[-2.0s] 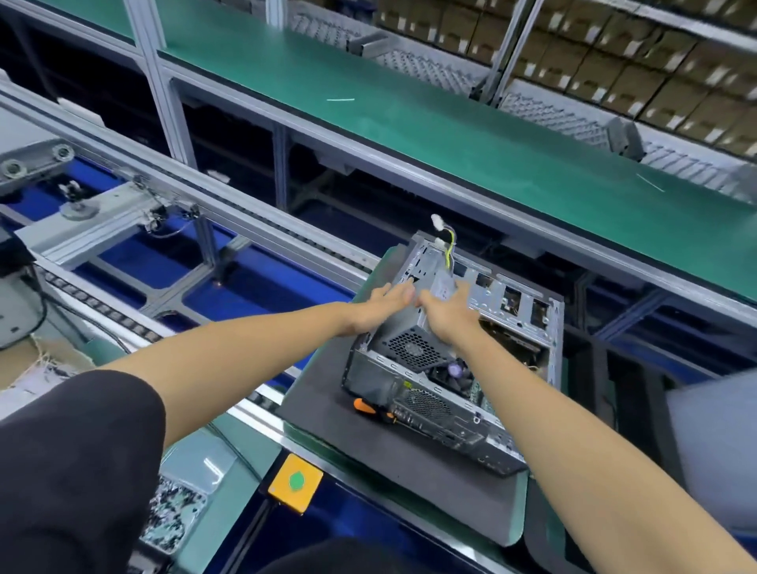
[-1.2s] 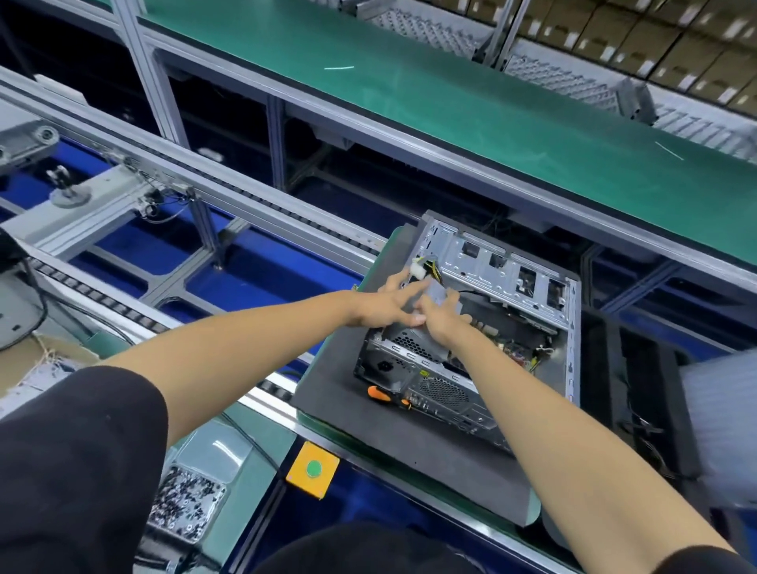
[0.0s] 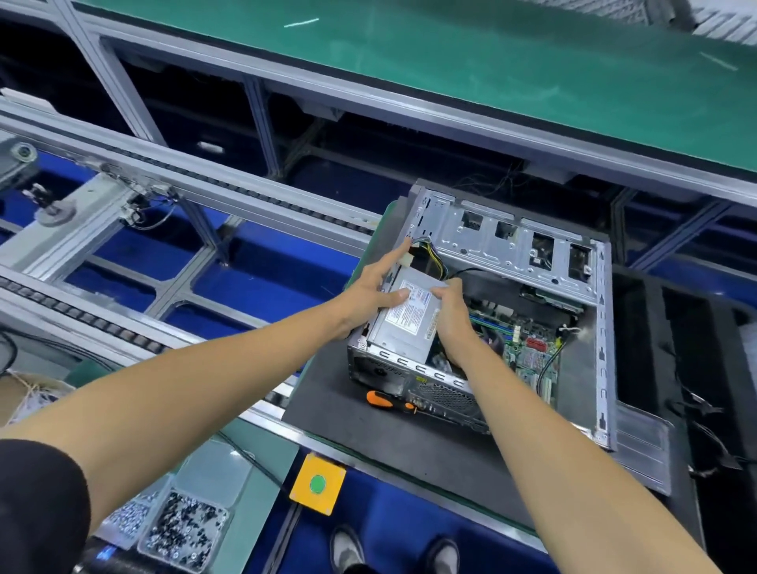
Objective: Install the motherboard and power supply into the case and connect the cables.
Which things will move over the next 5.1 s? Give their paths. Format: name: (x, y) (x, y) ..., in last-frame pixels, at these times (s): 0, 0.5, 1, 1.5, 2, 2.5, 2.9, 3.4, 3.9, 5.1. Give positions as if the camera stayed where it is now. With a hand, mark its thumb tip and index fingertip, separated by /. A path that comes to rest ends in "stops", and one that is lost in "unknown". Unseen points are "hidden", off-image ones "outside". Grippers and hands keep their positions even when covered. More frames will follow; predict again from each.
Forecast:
grey power supply unit with cables: (408, 315) (407, 313) (409, 318) (413, 325) (416, 314) (413, 314) (407, 317) (406, 322) (403, 325) (395, 327)
left hand: (411, 295)/(412, 243) (411, 286)/(396, 238) (418, 348)/(460, 298) (403, 349)/(435, 337) (415, 331)/(439, 323) (483, 274)/(461, 286) (487, 299)/(477, 287) (476, 291)/(476, 276) (456, 285)/(436, 255) (450, 277)/(430, 278)
right hand: (435, 294)/(439, 294) (437, 286)/(442, 289) (480, 248)/(470, 254) (477, 243)/(475, 243) (477, 245)/(476, 246) (482, 238)/(479, 244) (495, 233)/(486, 241) (495, 236)/(485, 244) (482, 236)/(484, 244) (477, 240)/(481, 242)

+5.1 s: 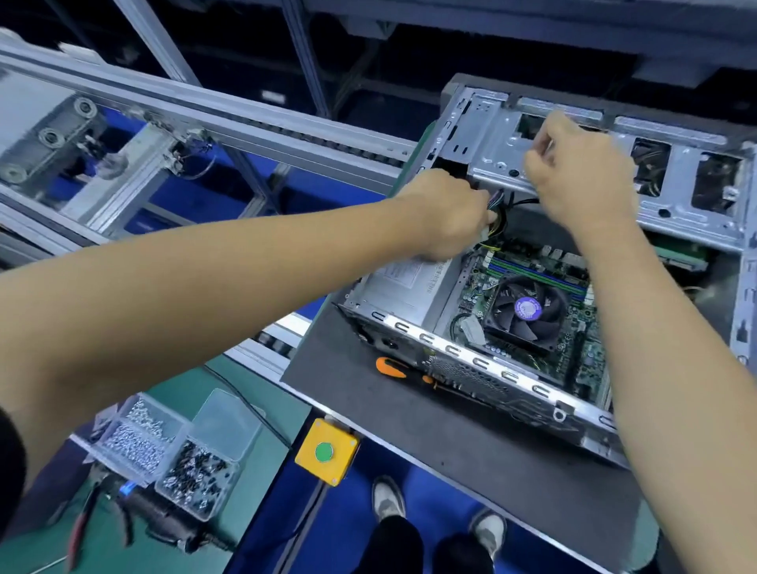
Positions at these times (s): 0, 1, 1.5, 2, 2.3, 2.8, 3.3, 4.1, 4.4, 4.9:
grey power supply unit with cables: (412, 278) (413, 278) (396, 287) (382, 295) (377, 294) (374, 302) (398, 289) (404, 282) (396, 286) (404, 271)
left hand: (490, 209)/(462, 211) (505, 200)/(469, 213) unknown
right hand: (537, 152)/(543, 154) (539, 153)/(547, 152) (537, 152)/(550, 149) (542, 149)/(553, 145) (544, 147)/(549, 143) (543, 142)/(549, 138) (543, 144)/(552, 143) (530, 158)/(538, 145) (407, 232)/(422, 217) (441, 222)/(441, 240)

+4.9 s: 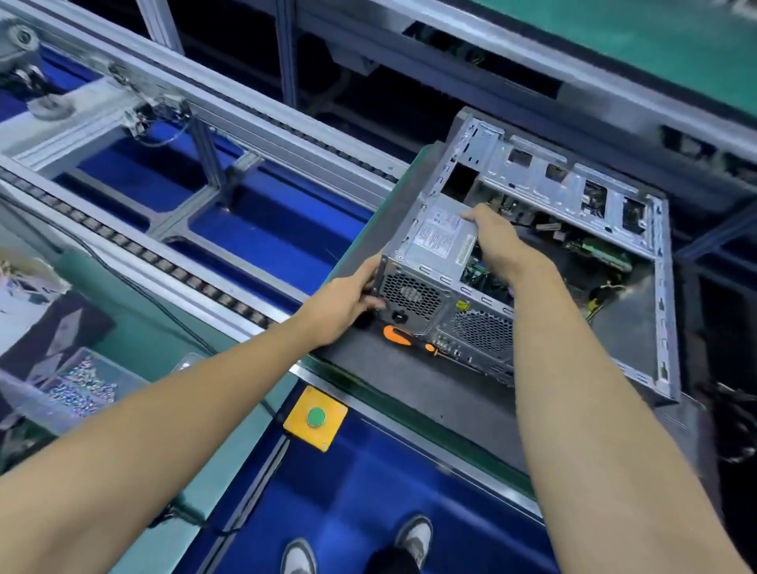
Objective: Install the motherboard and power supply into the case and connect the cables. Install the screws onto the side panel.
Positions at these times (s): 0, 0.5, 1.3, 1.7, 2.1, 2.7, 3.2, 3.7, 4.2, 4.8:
clear plastic screw tray: (656, 406) (656, 406) (656, 406) (656, 406) (656, 406) (646, 411) (631, 410) stops
left hand: (372, 300)/(386, 266) (409, 309)/(383, 252) (402, 302)/(374, 253) (411, 244)/(392, 212) (723, 313)/(690, 305) (650, 377)/(657, 380) (632, 404)/(643, 393) (641, 397)/(635, 394) (637, 401)/(640, 399) (619, 400)/(621, 400)
right hand: (465, 209)/(462, 224) (461, 207)/(449, 225) (462, 198)/(456, 220) (535, 272)/(532, 276) (713, 343)/(704, 338) (698, 444)/(683, 432) (674, 439)/(665, 430) (680, 438)/(668, 429) (669, 433)/(664, 419) (650, 435)/(650, 421)

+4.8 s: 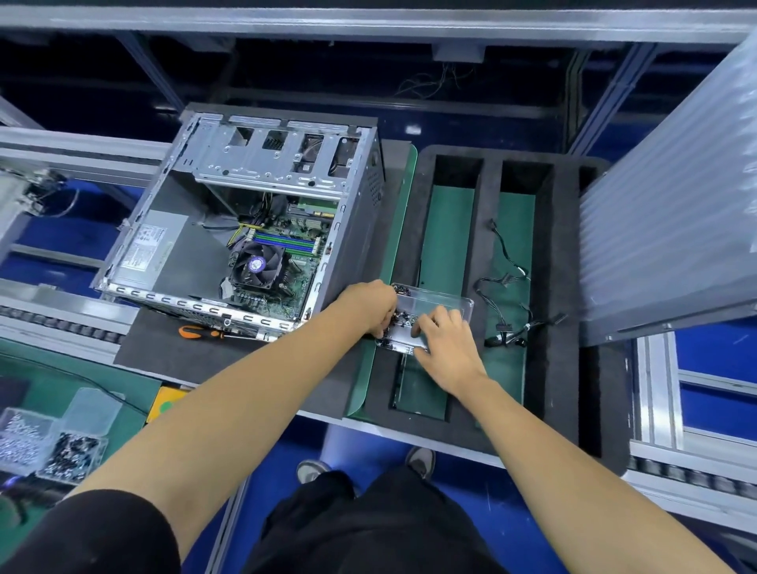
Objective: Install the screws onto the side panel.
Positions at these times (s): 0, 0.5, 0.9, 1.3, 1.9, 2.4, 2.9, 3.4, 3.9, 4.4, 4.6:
left hand: (372, 328)/(378, 328) (373, 336)/(374, 332) (377, 317)/(373, 315) (380, 328)/(380, 326) (401, 337)/(395, 340) (393, 342)/(394, 341) (381, 344)/(389, 344) (396, 338)/(395, 338) (390, 313)/(388, 306) (398, 334)/(404, 320) (404, 343)/(413, 325)
right hand: (419, 347)/(419, 335) (419, 344)/(419, 335) (419, 346)/(419, 335) (422, 346)/(418, 334) (422, 347)/(419, 336) (424, 346)/(420, 334) (422, 345)/(420, 336) (423, 345)/(421, 335) (427, 347)/(420, 338) (429, 354)/(425, 346) (427, 355)/(427, 348)

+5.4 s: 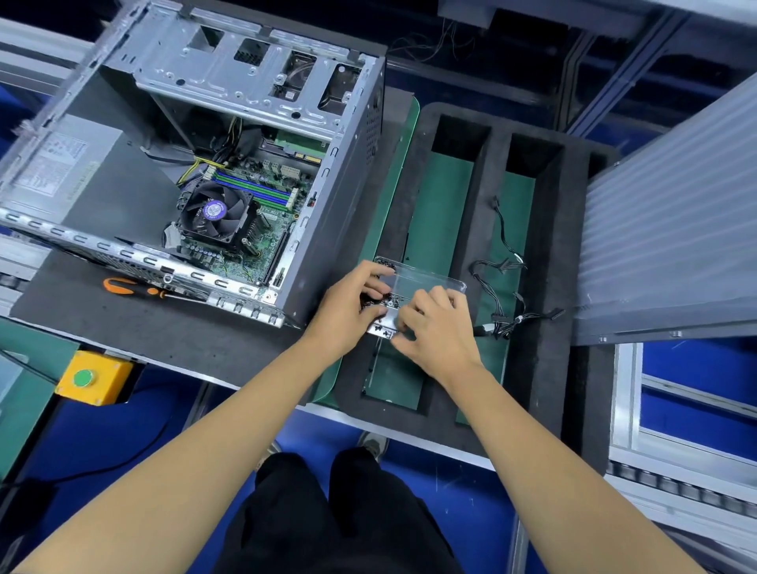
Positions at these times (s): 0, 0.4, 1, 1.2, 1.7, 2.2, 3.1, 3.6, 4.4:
left hand: (381, 310)/(389, 275) (378, 291)/(380, 289) (364, 293)/(379, 285) (354, 294)/(367, 279) (349, 288)/(363, 277) (351, 279)/(370, 272) (347, 295)/(352, 270) (340, 325)/(344, 292) (333, 316)/(338, 293)
right hand: (401, 329)/(409, 327) (409, 317)/(418, 316) (399, 279)/(400, 269) (388, 272)/(395, 265) (388, 271)/(399, 268) (385, 262)/(384, 267) (388, 297)/(393, 290) (380, 301)/(376, 289) (370, 301)/(378, 299)

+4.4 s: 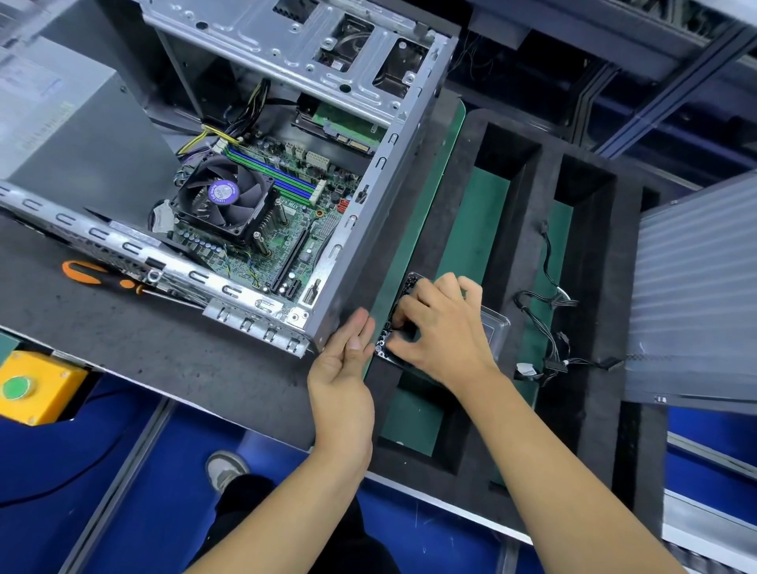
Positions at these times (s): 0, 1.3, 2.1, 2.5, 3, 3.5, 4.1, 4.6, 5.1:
left hand: (355, 340)/(364, 313) (371, 315)/(394, 302) (376, 323)/(384, 302) stops
right hand: (398, 324)/(409, 323) (424, 321)/(424, 313) (422, 293)/(419, 281) (422, 294)/(430, 289) (412, 303)/(415, 291) (406, 309)/(411, 292) (401, 312)/(418, 306) (415, 320)/(429, 306) (432, 321)/(438, 304)

